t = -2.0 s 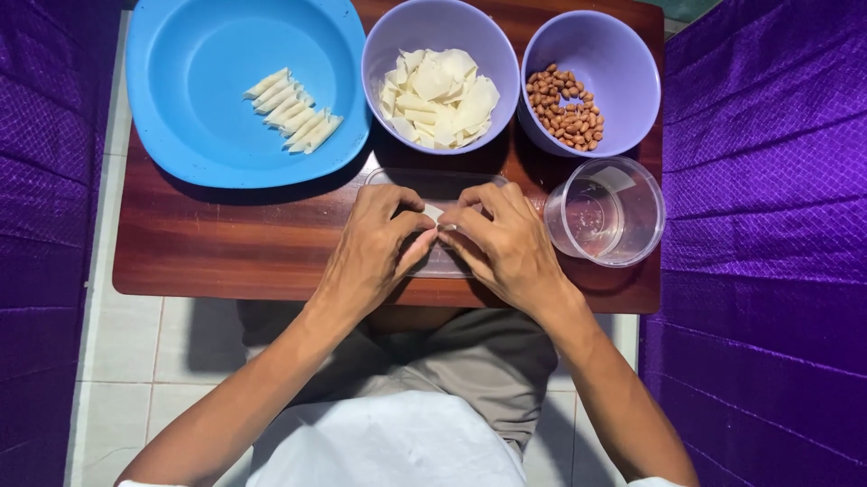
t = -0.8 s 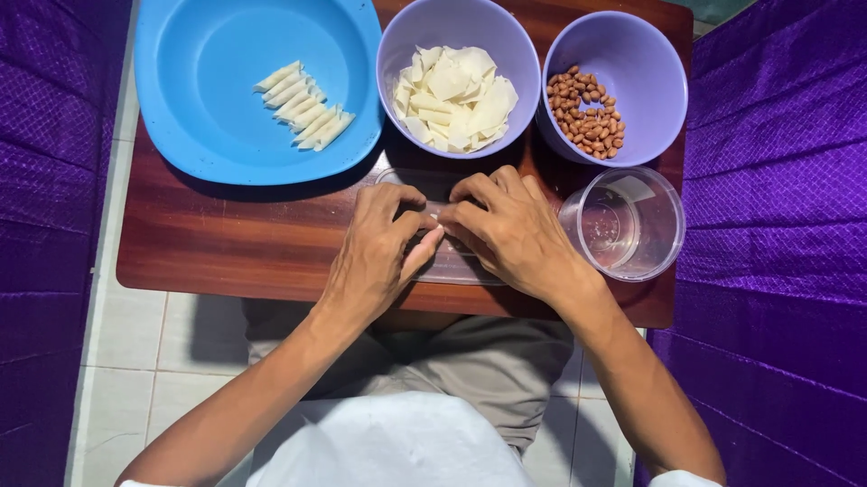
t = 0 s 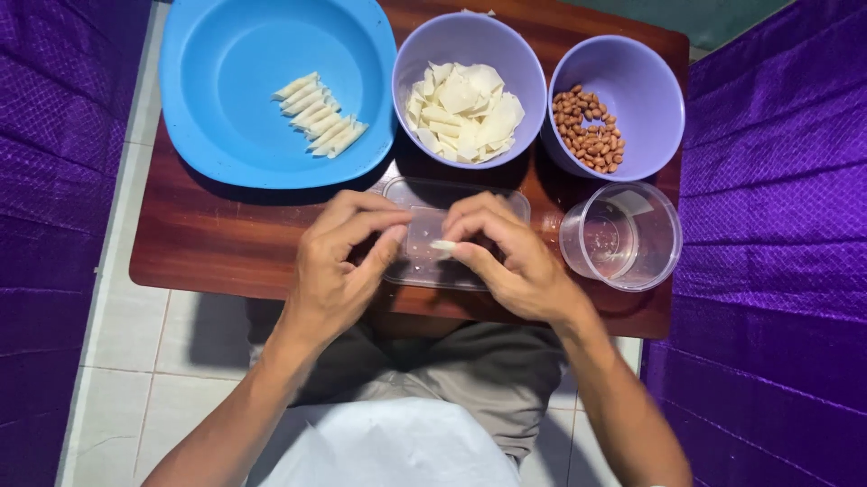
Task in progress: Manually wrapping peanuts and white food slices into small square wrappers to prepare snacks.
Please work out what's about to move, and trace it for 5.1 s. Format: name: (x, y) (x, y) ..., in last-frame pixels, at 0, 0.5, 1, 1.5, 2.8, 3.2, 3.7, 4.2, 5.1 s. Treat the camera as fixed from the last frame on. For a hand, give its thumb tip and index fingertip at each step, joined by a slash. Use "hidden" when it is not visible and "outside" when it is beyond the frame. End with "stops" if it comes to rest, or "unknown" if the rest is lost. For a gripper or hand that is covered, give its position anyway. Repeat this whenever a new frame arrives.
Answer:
white rolled snack wrapper: (444, 246) (449, 253) (451, 250) (550, 265) (564, 275) (564, 274) (557, 272) (552, 274) (530, 282)
left hand: (403, 232)/(416, 221) (440, 266)/(454, 232) (453, 259)/(454, 256) (555, 273)/(550, 276) (565, 281)/(563, 287) (557, 276)/(558, 281) (557, 280)/(557, 277) (555, 287)/(548, 277) (544, 293)/(538, 266)
right hand: (453, 251)/(447, 250) (460, 248)/(446, 268) (505, 258)/(469, 250) (645, 257)/(613, 259) (627, 323)/(586, 264) (614, 341)/(575, 282) (588, 300)/(569, 265) (571, 309)/(560, 276) (548, 315)/(566, 292)

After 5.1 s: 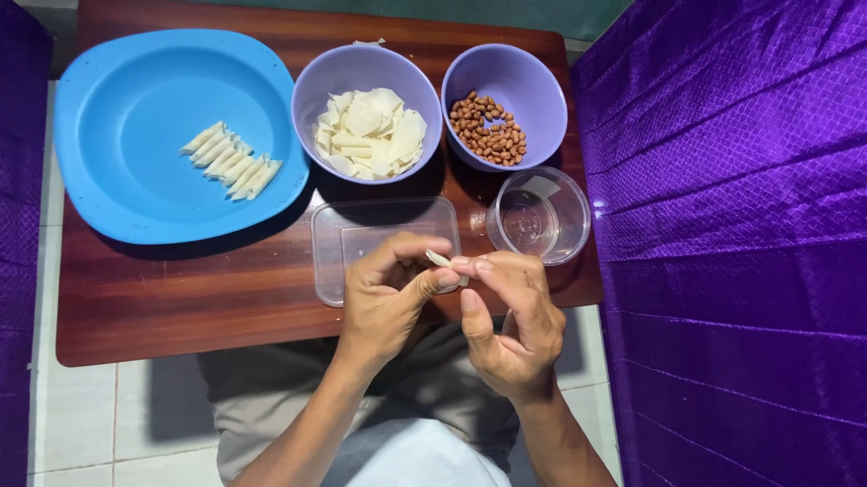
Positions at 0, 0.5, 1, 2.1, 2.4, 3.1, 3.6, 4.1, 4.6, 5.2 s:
white rolled snack wrapper: (443, 264) (423, 272) (418, 280) (124, 117) (158, 126) stops
left hand: (460, 272)/(451, 249) (442, 288)/(432, 269) (447, 287)/(431, 274) (81, 117)/(84, 99) (149, 138)/(154, 126) (147, 141)/(157, 139) (139, 133)/(143, 121) (257, 34)/(270, 17) (260, 48)/(280, 24) (297, 82)/(301, 72)
right hand: (461, 290)/(471, 264) (458, 291)/(465, 271) (443, 285)/(430, 263) (153, 119)/(158, 112) (162, 127)/(170, 123) (158, 119)/(169, 119) (183, 72)/(183, 72) (331, 137)/(316, 121) (319, 155)/(311, 145) (319, 104)/(307, 80)

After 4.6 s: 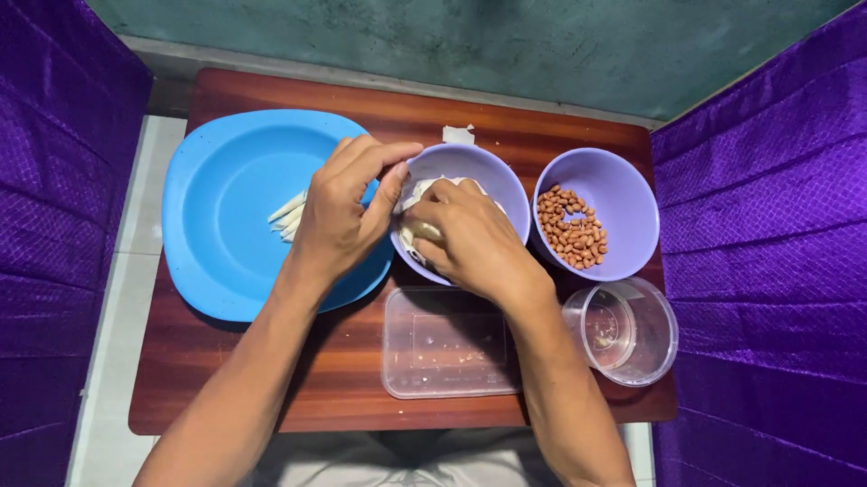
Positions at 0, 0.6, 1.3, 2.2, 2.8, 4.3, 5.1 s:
left hand: (405, 163)/(427, 144) (432, 195)/(436, 185) (432, 187)/(441, 178) (436, 193)/(445, 177) (426, 188)/(429, 137) (417, 192)/(427, 185) (420, 186)/(431, 183)
right hand: (421, 244)/(415, 234) (444, 211)/(436, 189) (455, 199)/(457, 184) (445, 187)/(442, 184) (451, 173)/(440, 168) (452, 191)/(440, 176) (459, 184)/(453, 137)

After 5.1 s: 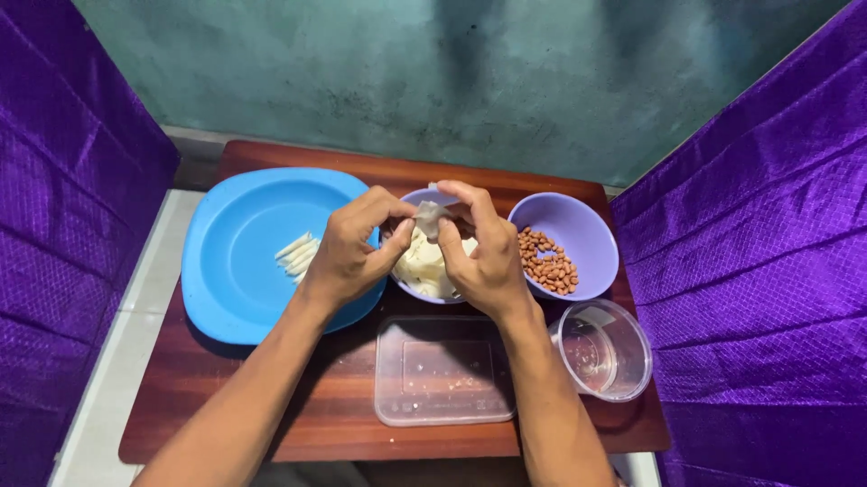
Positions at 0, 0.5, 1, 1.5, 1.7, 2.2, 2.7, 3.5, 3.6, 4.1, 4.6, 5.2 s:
small white square wrapper: (429, 218) (432, 221) (446, 220) (450, 359) (445, 364) (434, 368) (437, 372) (437, 373) (435, 369) (443, 356) (450, 359) (443, 374)
left hand: (413, 220)/(422, 217) (415, 221)/(429, 205) (408, 221)/(419, 199) (439, 367)/(443, 331) (442, 369)/(445, 339) (444, 365)/(448, 341) (444, 367)/(448, 353) (430, 366)/(445, 361) (430, 360)/(446, 347) (429, 352)/(438, 338) (452, 351)/(465, 337) (518, 296)/(518, 283)
right hand: (445, 218)/(439, 180) (450, 224)/(440, 185) (459, 226)/(460, 201) (465, 363)/(472, 344) (456, 369)/(463, 338) (449, 373)/(462, 331) (450, 365)/(460, 332) (455, 367)/(465, 335) (450, 365)/(464, 334) (457, 381)/(443, 363) (527, 345)/(526, 349) (543, 255)/(532, 239)

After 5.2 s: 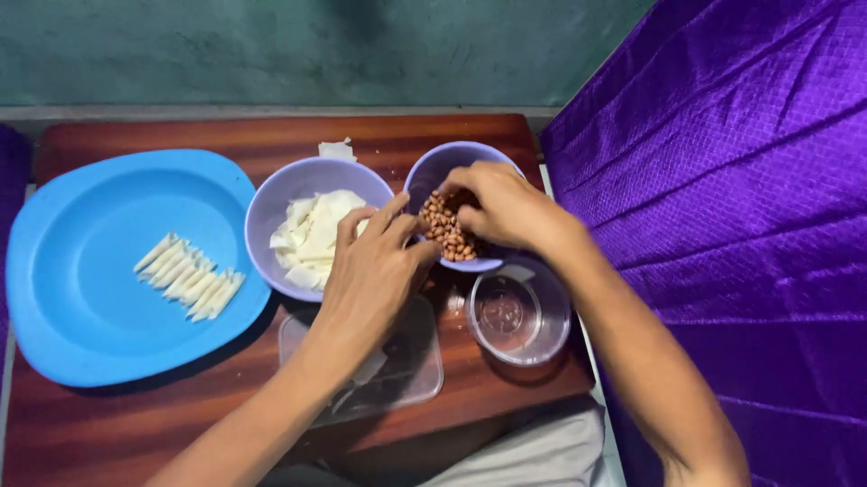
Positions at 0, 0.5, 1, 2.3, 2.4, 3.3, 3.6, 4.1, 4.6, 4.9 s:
small white square wrapper: (368, 367) (368, 367) (368, 367) (377, 342) (378, 342) (379, 341) (378, 343) (379, 343) stops
left hand: (435, 272)/(433, 257) (431, 273)/(438, 249) (429, 269)/(441, 246) (361, 380)/(363, 373) (362, 378)/(365, 372) (371, 380)/(369, 367) (370, 376)/(368, 372) (368, 376)/(366, 363) (371, 371)/(373, 365) (375, 376)/(373, 367)
right hand: (464, 214)/(451, 197) (500, 190)/(490, 192) (465, 229)/(463, 222) (378, 380)/(370, 376) (378, 385)/(370, 372) (381, 370)/(371, 366) (379, 374)/(369, 370) (379, 371)/(373, 367) stops

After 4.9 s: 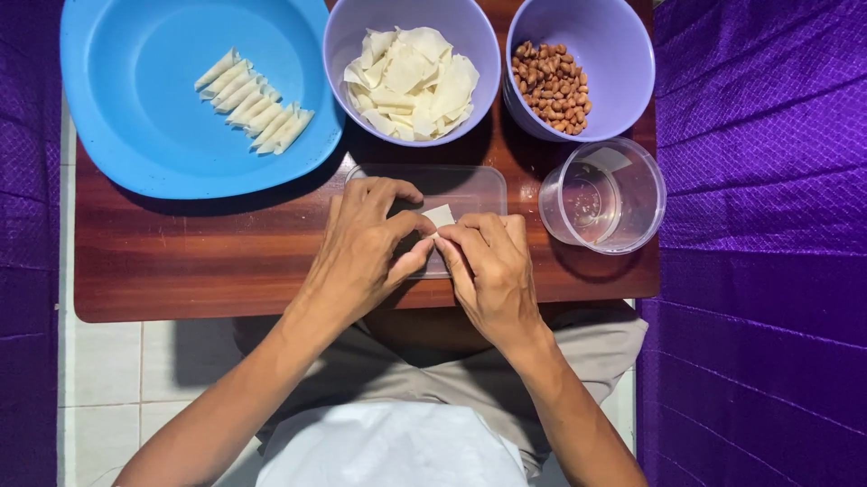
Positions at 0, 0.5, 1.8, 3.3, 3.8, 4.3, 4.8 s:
small white square wrapper: (438, 221) (439, 223) (432, 216) (453, 240) (511, 241) (532, 227) (554, 241)
left hand: (430, 244)/(428, 236) (432, 242)/(430, 232) (426, 236)/(423, 224) (464, 257)/(453, 256) (530, 245)/(518, 248) (544, 228)/(536, 230) (561, 236)/(555, 242)
right hand: (438, 238)/(436, 234) (439, 233)/(441, 228) (427, 236)/(432, 229) (469, 254)/(462, 244) (694, 222)/(622, 210) (644, 209)/(597, 213) (594, 265)/(592, 247)

